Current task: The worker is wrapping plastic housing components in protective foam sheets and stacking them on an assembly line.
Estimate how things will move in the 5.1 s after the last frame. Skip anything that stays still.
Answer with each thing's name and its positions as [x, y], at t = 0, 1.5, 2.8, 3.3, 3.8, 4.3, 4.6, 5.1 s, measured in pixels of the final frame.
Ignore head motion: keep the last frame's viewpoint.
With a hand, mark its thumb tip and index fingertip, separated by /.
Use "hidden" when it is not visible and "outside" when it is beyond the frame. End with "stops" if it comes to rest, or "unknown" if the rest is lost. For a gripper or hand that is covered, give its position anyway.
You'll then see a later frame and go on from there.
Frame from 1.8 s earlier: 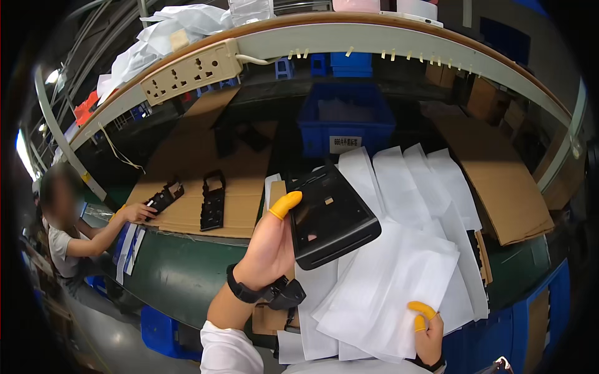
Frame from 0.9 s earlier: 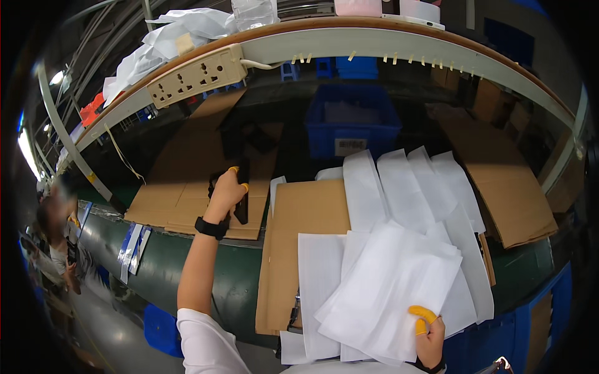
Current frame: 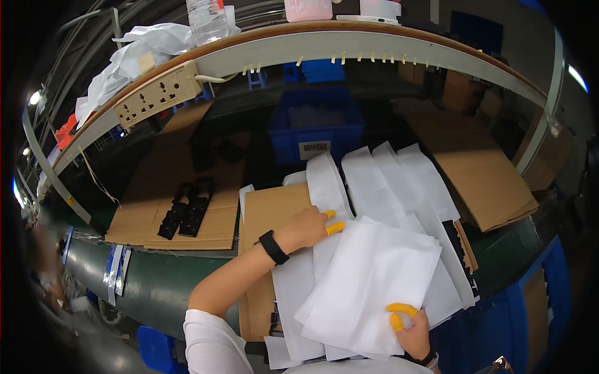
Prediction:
black plastic housing: hidden [412, 278] [356, 241] [335, 235] [238, 212] [284, 231] [292, 232] [300, 235]
stack of white foam sheets: [371, 285] [367, 260] [403, 286] [386, 281] [378, 282] [381, 280] [383, 280] [386, 279]
white foam sheet: [328, 194] [403, 283] [405, 280] [388, 277] [379, 279] hidden hidden hidden
left hand: [339, 225]/[328, 217] [396, 308]/[380, 268] [329, 315]/[340, 267] [298, 243]/[312, 230] [226, 216]/[230, 211] [236, 238]/[260, 229] [239, 244]/[266, 228] [260, 256]/[272, 227]
right hand: [393, 320]/[393, 310] [405, 321]/[402, 305] [405, 313]/[405, 295] [403, 314]/[403, 296] [401, 315]/[400, 300] [407, 311]/[408, 295] stops

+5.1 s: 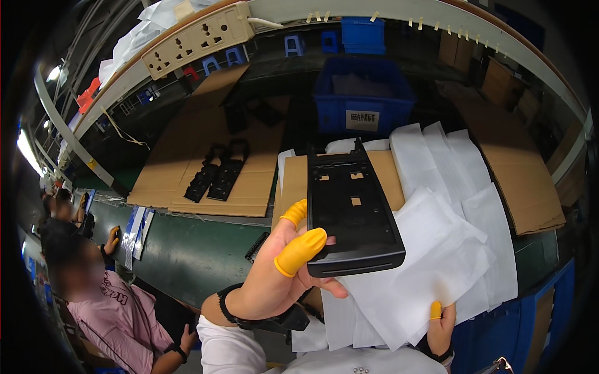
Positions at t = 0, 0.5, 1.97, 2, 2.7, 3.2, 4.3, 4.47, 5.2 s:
black plastic housing: [352, 211] [357, 216] [246, 171] stops
black plastic housing: [297, 262] [297, 262] [297, 262] [297, 262] [275, 225] [337, 230] [321, 203] [324, 208] [271, 171]
stack of white foam sheets: [421, 266] hidden [417, 267] [419, 267] [410, 269] [418, 268] [407, 270] stops
left hand: [311, 234]/[322, 199] [305, 239]/[326, 202] [265, 193]/[263, 179] [268, 208]/[272, 191] [261, 272]/[296, 247] [268, 290]/[350, 269] [286, 198]/[337, 183] [282, 199]/[343, 188] [275, 185]/[258, 173]

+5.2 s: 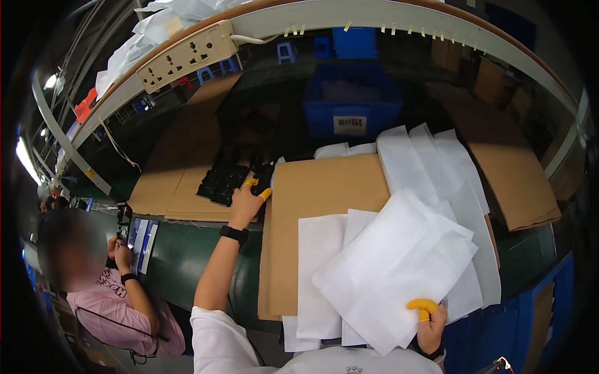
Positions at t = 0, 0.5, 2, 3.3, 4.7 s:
black plastic housing: [261, 178] [229, 182] stops
black plastic housing: hidden hidden [317, 261] [467, 313] [390, 234]
stack of white foam sheets: [396, 269] [398, 272] [406, 268] [398, 247] [416, 275]
white foam sheet: [316, 266] [316, 266] [285, 278] [498, 328] [413, 280]
left hand: [265, 191]/[249, 180] [302, 220]/[311, 206] [300, 256]/[333, 235] [421, 336]/[436, 323] [369, 262]/[357, 233]

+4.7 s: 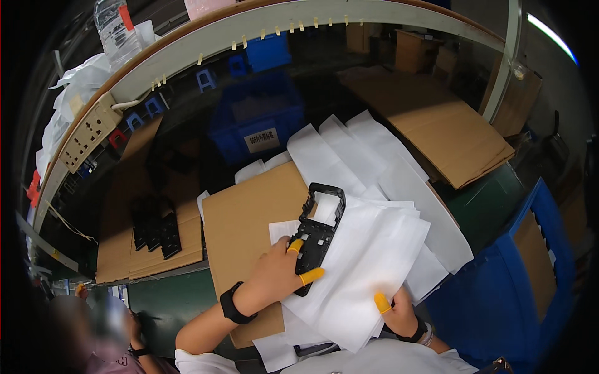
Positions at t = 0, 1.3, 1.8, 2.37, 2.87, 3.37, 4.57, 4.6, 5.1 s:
black plastic housing: [316, 238] [247, 250] [204, 243] [197, 246] [177, 218] [164, 228] stops
black plastic housing: hidden hidden hidden hidden hidden hidden [361, 245] [363, 247] [372, 261]
stack of white foam sheets: [365, 266] [356, 262] [344, 266] [342, 263] [340, 266] [344, 261] [309, 241] [310, 240] [323, 237]
white foam sheet: [365, 271] [356, 264] [345, 268] hidden hidden hidden hidden hidden hidden
white foam sheet: hidden [315, 163] [315, 163] [315, 163] [315, 163] [315, 163] [383, 263] [383, 263] [362, 255]
left hand: [312, 269]/[292, 244] [209, 310]/[277, 270] [183, 254]/[226, 233] [180, 252]/[210, 230] [196, 225]/[184, 216] [266, 189]/[260, 181] [356, 278]/[344, 249] [357, 278]/[345, 250] [344, 280]/[330, 250]
right hand: [374, 298]/[374, 286] [392, 292]/[382, 292] [384, 297]/[375, 297] [384, 295]/[374, 295] [384, 297]/[373, 296] [371, 300]/[368, 290] [381, 298]/[372, 287] [380, 298]/[371, 288] [369, 294]/[363, 282]

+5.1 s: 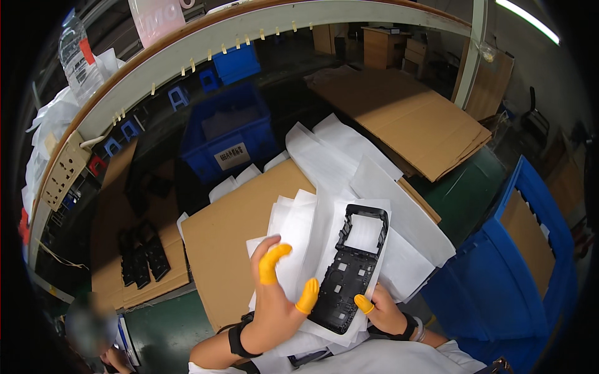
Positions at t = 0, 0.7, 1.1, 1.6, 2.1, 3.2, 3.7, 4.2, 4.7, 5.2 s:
black plastic housing: [349, 268] [270, 258] [250, 268] [214, 265] [170, 238] [156, 250] stops
black plastic housing: hidden hidden hidden hidden hidden [331, 270] [289, 269] [235, 271] [221, 261] [231, 276]
stack of white foam sheets: [299, 248] [340, 266] [341, 267] [324, 267] [323, 268] [409, 240] [390, 246] [335, 266] [327, 268] [322, 268]
white foam sheet: [342, 262] [345, 265] [345, 267] [329, 268] [327, 269] hidden hidden hidden hidden hidden
white foam sheet: [255, 249] [255, 249] [255, 249] [255, 249] [255, 249] [285, 280] [260, 283] [214, 282] [210, 274] [214, 274]
left hand: [324, 290]/[305, 262] [259, 300]/[298, 277] [223, 306]/[297, 301] [196, 274]/[240, 245] [185, 251]/[170, 245] [320, 301]/[326, 284] [282, 301]/[277, 272] [253, 310]/[255, 292] [227, 317]/[236, 291] [242, 327]/[242, 315]
right hand: [355, 299]/[347, 288] [356, 300]/[349, 293] [357, 300]/[349, 292] [359, 299]/[351, 293] [357, 303]/[359, 282] [428, 290]/[432, 278] [416, 286]/[413, 280] [372, 296]/[359, 289] [369, 297]/[354, 290] [367, 297]/[351, 289]

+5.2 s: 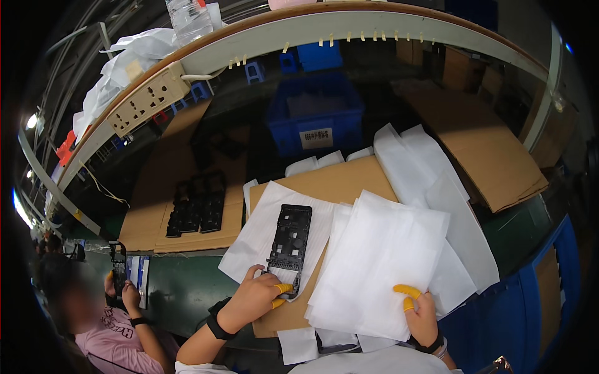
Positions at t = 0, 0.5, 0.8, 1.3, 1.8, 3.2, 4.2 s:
black plastic housing: [288, 251] [352, 246] [373, 279] [369, 285] [374, 284] [234, 216] [236, 201]
stack of white foam sheets: [379, 265] [391, 268] [369, 265] [373, 267] [373, 263] [385, 261] [384, 268]
white foam sheet: [278, 243] [329, 242] [359, 265] [366, 266] [370, 263] [388, 261] [390, 267]
left hand: [280, 302]/[285, 290] [324, 302]/[339, 289] [361, 331]/[379, 314] [354, 283]/[384, 275] [362, 275]/[393, 263] [239, 226]/[289, 243] [228, 198]/[252, 187]
right hand: [410, 303]/[399, 292] [396, 304]/[389, 294] [395, 302]/[389, 295] [387, 311]/[388, 295] [388, 311]/[388, 295] [406, 301]/[410, 289] [408, 301]/[413, 287]

